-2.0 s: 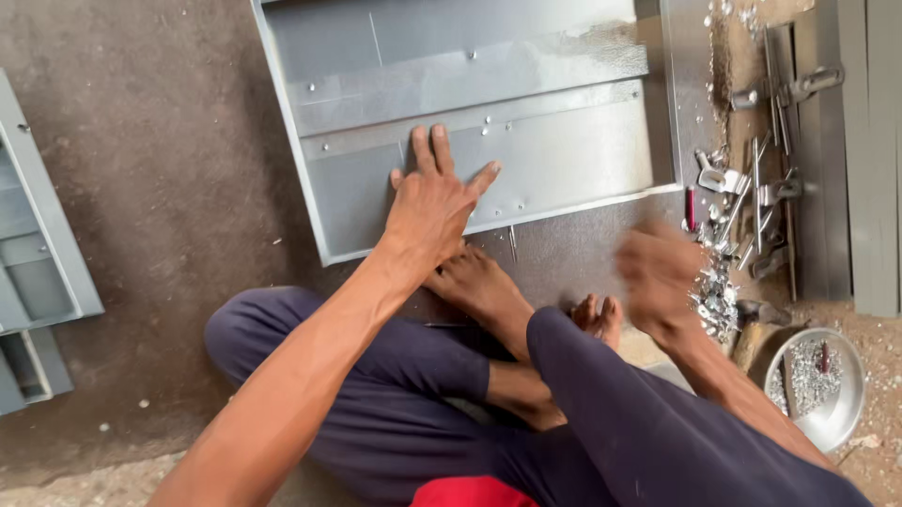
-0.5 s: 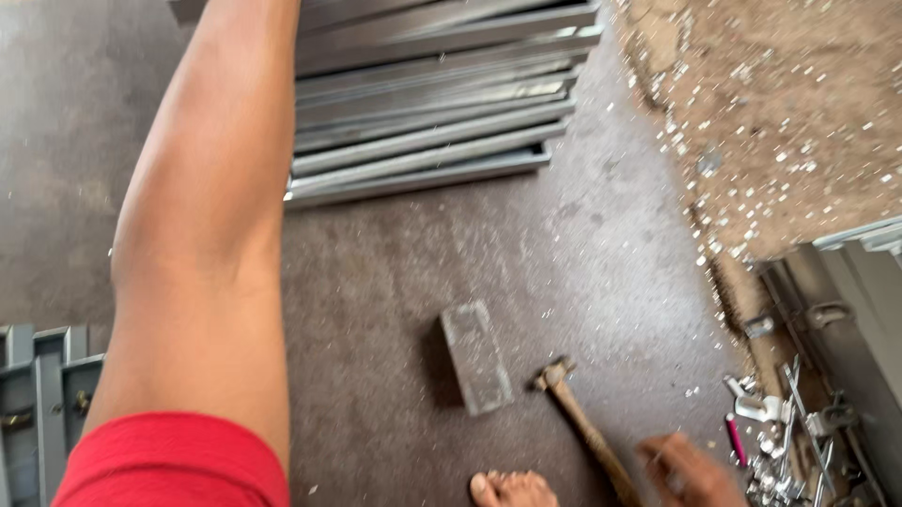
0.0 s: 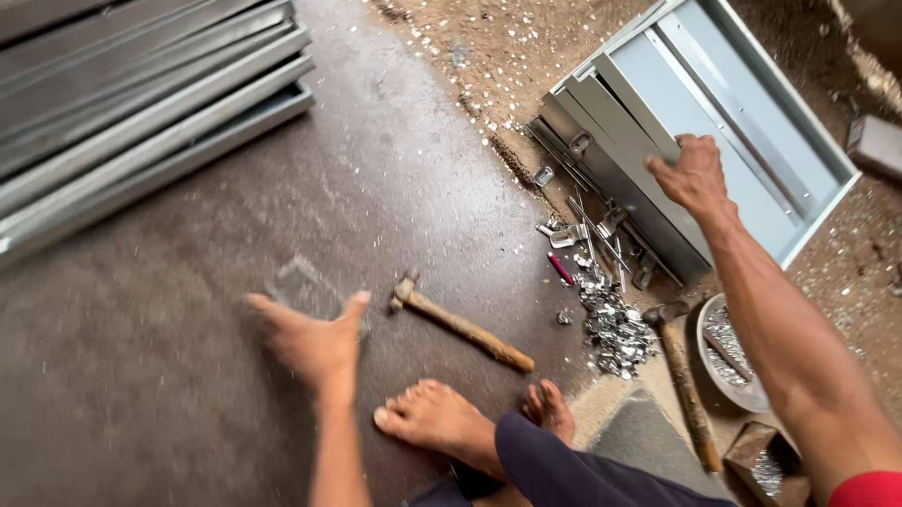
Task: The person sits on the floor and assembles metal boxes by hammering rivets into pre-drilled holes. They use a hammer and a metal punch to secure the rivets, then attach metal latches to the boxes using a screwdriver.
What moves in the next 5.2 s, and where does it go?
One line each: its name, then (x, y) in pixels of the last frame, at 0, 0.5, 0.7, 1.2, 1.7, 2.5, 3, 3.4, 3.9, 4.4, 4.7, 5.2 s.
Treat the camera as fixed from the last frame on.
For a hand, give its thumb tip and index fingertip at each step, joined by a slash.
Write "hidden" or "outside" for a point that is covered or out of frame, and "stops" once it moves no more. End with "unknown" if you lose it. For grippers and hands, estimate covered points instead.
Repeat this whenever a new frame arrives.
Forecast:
rectangular steel block: (313, 297) (384, 344) (385, 361) hidden hidden hidden hidden hidden hidden hidden hidden hidden
flat light grey metal panel: (641, 134) (673, 164) (460, 191) (322, 321) (312, 321) stops
wooden-handled ball-peen hammer: (458, 324) (458, 324) (458, 324) (458, 324) (458, 324) (458, 324) (458, 324) (547, 361) (560, 352) (565, 358) (554, 362) (554, 362)
small steel latch brackets: hidden hidden hidden hidden hidden (537, 326) (519, 347) (496, 337) (503, 321) (506, 322) (520, 324) (341, 355)
left hand: (360, 287)/(238, 287) (363, 394)/(356, 318) (412, 402)/(356, 338) (310, 448)/(283, 440) (452, 385)/(431, 373) (556, 333)/(548, 330) (535, 346)/(528, 318) (505, 339)/(499, 326) (519, 328)/(499, 317) (515, 327)/(507, 318) (514, 326)/(513, 314) (341, 361)/(332, 335)
right hand: (396, 422)/(394, 411) (388, 407)/(388, 391) (444, 274)/(433, 256) (463, 299)/(467, 306) (545, 319)/(545, 306) (589, 336)/(586, 311) (544, 325)/(538, 323) (579, 392)/(576, 376) (587, 393)/(585, 399) (592, 393)/(595, 396) (593, 252)/(600, 238) (605, 225)/(597, 217)

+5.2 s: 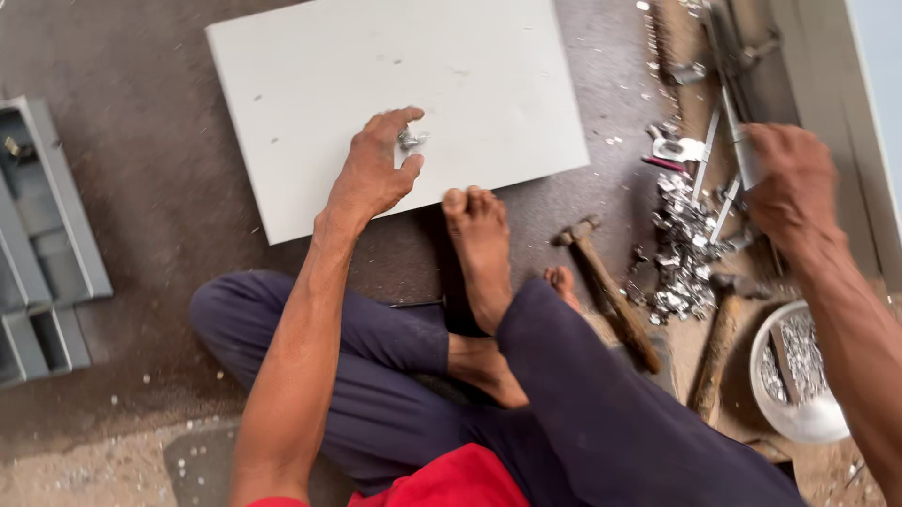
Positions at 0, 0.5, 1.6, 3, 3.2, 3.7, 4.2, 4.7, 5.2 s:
steel latch bolt with hasp: (741, 148) (505, 139) (474, 232) (485, 155) (464, 139) (433, 178) (432, 177) (435, 182) (437, 185)
small steel latch brackets: (410, 139) (399, 146) (448, 157) (467, 151) (450, 124) (419, 171) (426, 177) (431, 183) (437, 182)
small steel latch staple plate: hidden (398, 133) hidden hidden hidden hidden (461, 174) (466, 182) (465, 183)
left hand: (408, 146)/(410, 115) (391, 164)/(388, 149) (441, 154)/(451, 151) (419, 153)/(421, 140) (457, 189)/(454, 174) (423, 239)/(428, 228) (424, 207)/(419, 193) (424, 212)/(420, 204) (426, 158)/(405, 140)
right hand: (750, 145)/(746, 135) (511, 175)/(502, 168) (508, 220)/(505, 239) (510, 175)/(495, 188) (486, 161)/(469, 153) (457, 196)/(444, 193) (465, 194)/(450, 168) (475, 195)/(453, 175) (478, 198)/(454, 176)

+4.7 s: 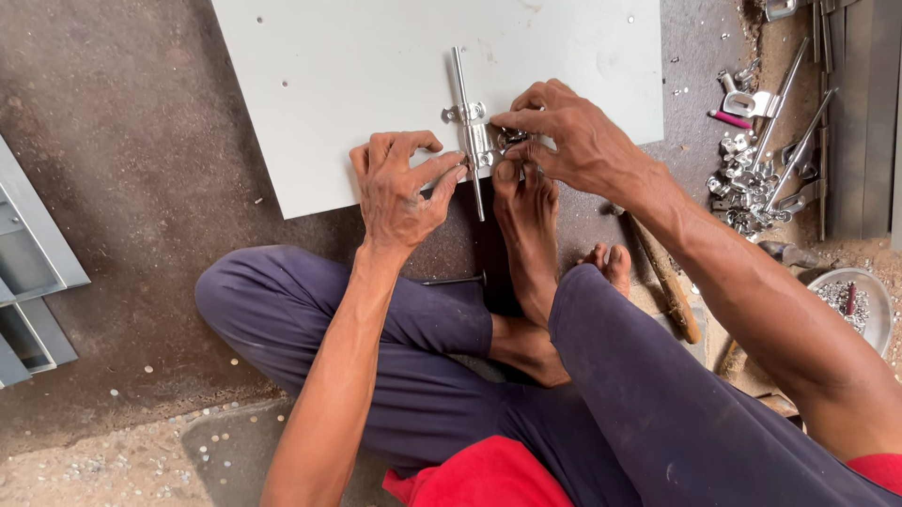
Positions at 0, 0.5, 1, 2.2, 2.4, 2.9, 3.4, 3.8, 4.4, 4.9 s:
pink marking pen: (730, 120) (730, 120) (724, 118) (510, 164) (507, 161) (483, 166) (497, 58) (489, 58) (459, 66) (562, 143)
small steel latch brackets: (469, 137) (476, 134) (464, 119) stops
left hand: (463, 173)/(458, 163) (462, 104)/(437, 79) (469, 144)/(440, 39) (475, 146)/(459, 47) (478, 145)/(462, 47) (478, 142)/(462, 44) (478, 145)/(463, 45) (479, 144)/(463, 46) (459, 141)/(461, 51) (479, 137)/(454, 57)
right hand: (519, 152)/(495, 127) (524, 156)/(496, 128) (740, 102)/(736, 90) (517, 168)/(509, 150) (511, 172)/(505, 156) (488, 178)/(475, 158) (504, 58)/(501, 47) (497, 58)/(491, 48) (471, 72)/(463, 55) (571, 139)/(552, 140)

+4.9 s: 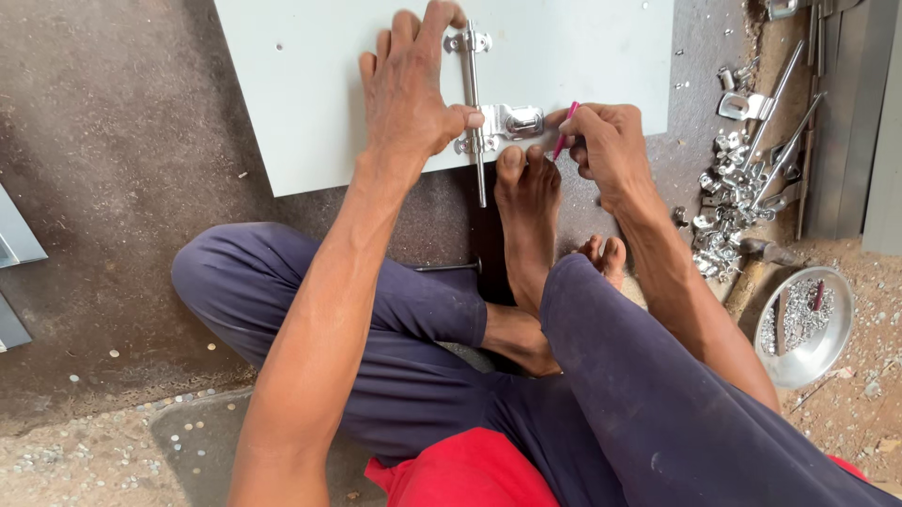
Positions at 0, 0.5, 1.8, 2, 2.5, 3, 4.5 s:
flat light grey metal panel: (448, 62) (448, 62) (448, 62) (448, 62) (448, 62) (448, 62) (482, 76)
pink marking pen: (565, 130) (562, 123) (674, 140) (640, 149) stops
steel latch bolt with hasp: (482, 118) (472, 116) (475, 120) (472, 104) (410, 183) (447, 205) (448, 218)
small steel latch brackets: (472, 93) (469, 94) (469, 44) (476, 47) hidden hidden (442, 203)
small steel latch staple plate: (523, 123) (523, 123) (523, 123) (523, 123) (518, 120) (502, 120) hidden
left hand: (480, 118)/(460, 29) (456, 106)/(446, 84) (504, 134)/(482, 58) (468, 114)/(462, 38) (455, 222)/(469, 193) (423, 184)/(426, 187) (393, 169)/(407, 154)
right hand: (575, 126)/(554, 125) (547, 129)/(545, 116) (650, 146)/(654, 132) (642, 161)/(652, 150) (556, 144)/(567, 123) (533, 140)/(542, 127) (642, 109)/(636, 128)

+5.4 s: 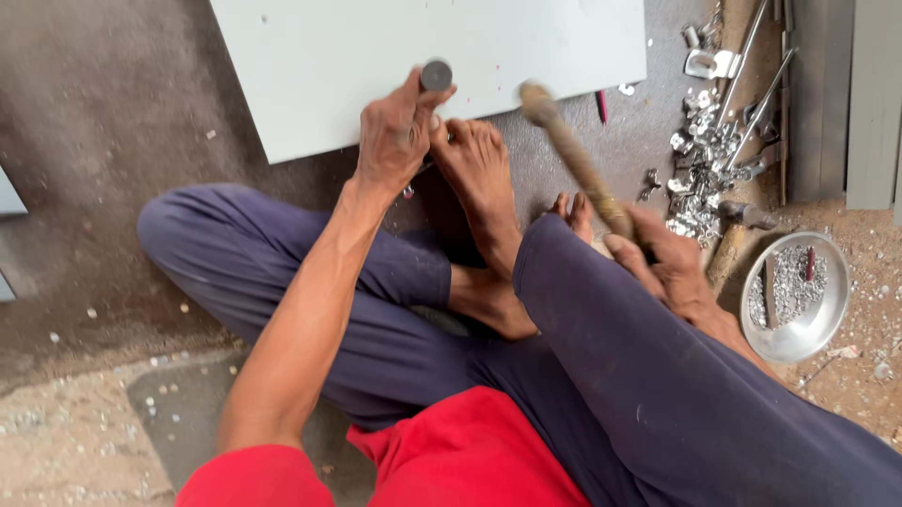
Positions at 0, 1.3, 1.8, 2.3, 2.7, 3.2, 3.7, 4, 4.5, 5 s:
flat light grey metal panel: (434, 49) (434, 49) (434, 49) (434, 49) (434, 49) (434, 49) (434, 49) (434, 49) outside (413, 28)
wooden-handled ball-peen hammer: (581, 169) (619, 131) (591, 115) (564, 121) (645, 111) (634, 110) (580, 140) (579, 135) (703, 21) (492, 70)
round-headed metal punch: (434, 82) (464, 75) (453, 59) outside (502, 40) (503, 53) (508, 79) (507, 77) (261, 94) outside
left hand: (443, 90)/(440, 76) (464, 87)/(461, 67) (465, 82)/(465, 70) (485, 36)/(491, 23) (497, 62)/(499, 44) (498, 69)/(503, 46) (500, 90)/(498, 76) (479, 83)/(486, 68) (278, 91)/(284, 77) outside
right hand: (610, 238)/(611, 205) (629, 208)/(621, 197) (607, 201)/(605, 191) (587, 182)/(585, 182) (638, 199)/(632, 201) (629, 200)/(620, 202) (612, 218)/(611, 230) (603, 208)/(605, 218) (640, 95)/(664, 94) (520, 142)/(530, 132)

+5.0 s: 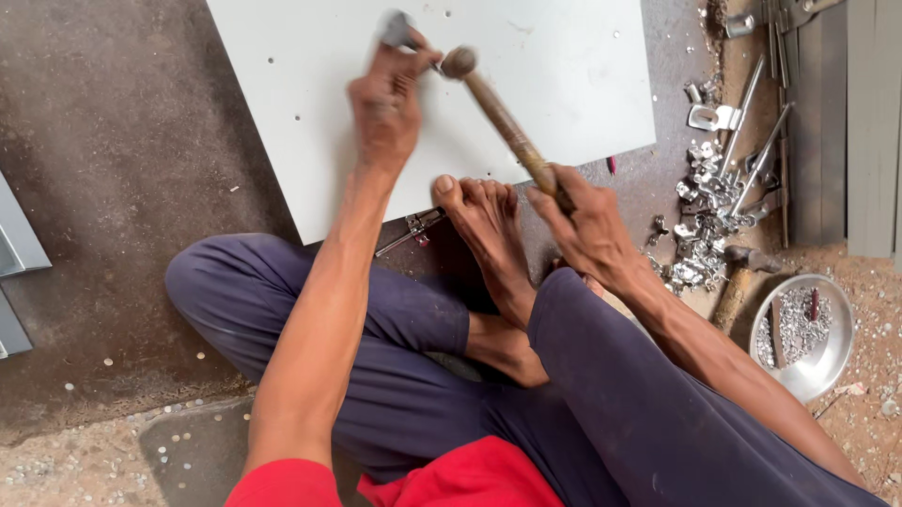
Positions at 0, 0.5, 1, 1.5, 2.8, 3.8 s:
wooden-handled ball-peen hammer: (510, 130) (517, 124) (606, 99) (587, 112) (549, 202) (549, 202)
round-headed metal punch: (400, 34) (445, 61) (473, 41) (461, 45) hidden hidden
left hand: (420, 53)/(422, 40) (450, 78)/(450, 58) (468, 59)/(472, 46) (472, 77)/(479, 67) (618, 484)/(677, 258) (426, 249)/(460, 123)
right hand: (536, 193)/(544, 182) (563, 198)/(568, 194) (598, 180)/(610, 189) (583, 190)/(597, 200) (483, 176)/(477, 125) (532, 208)/(528, 148)

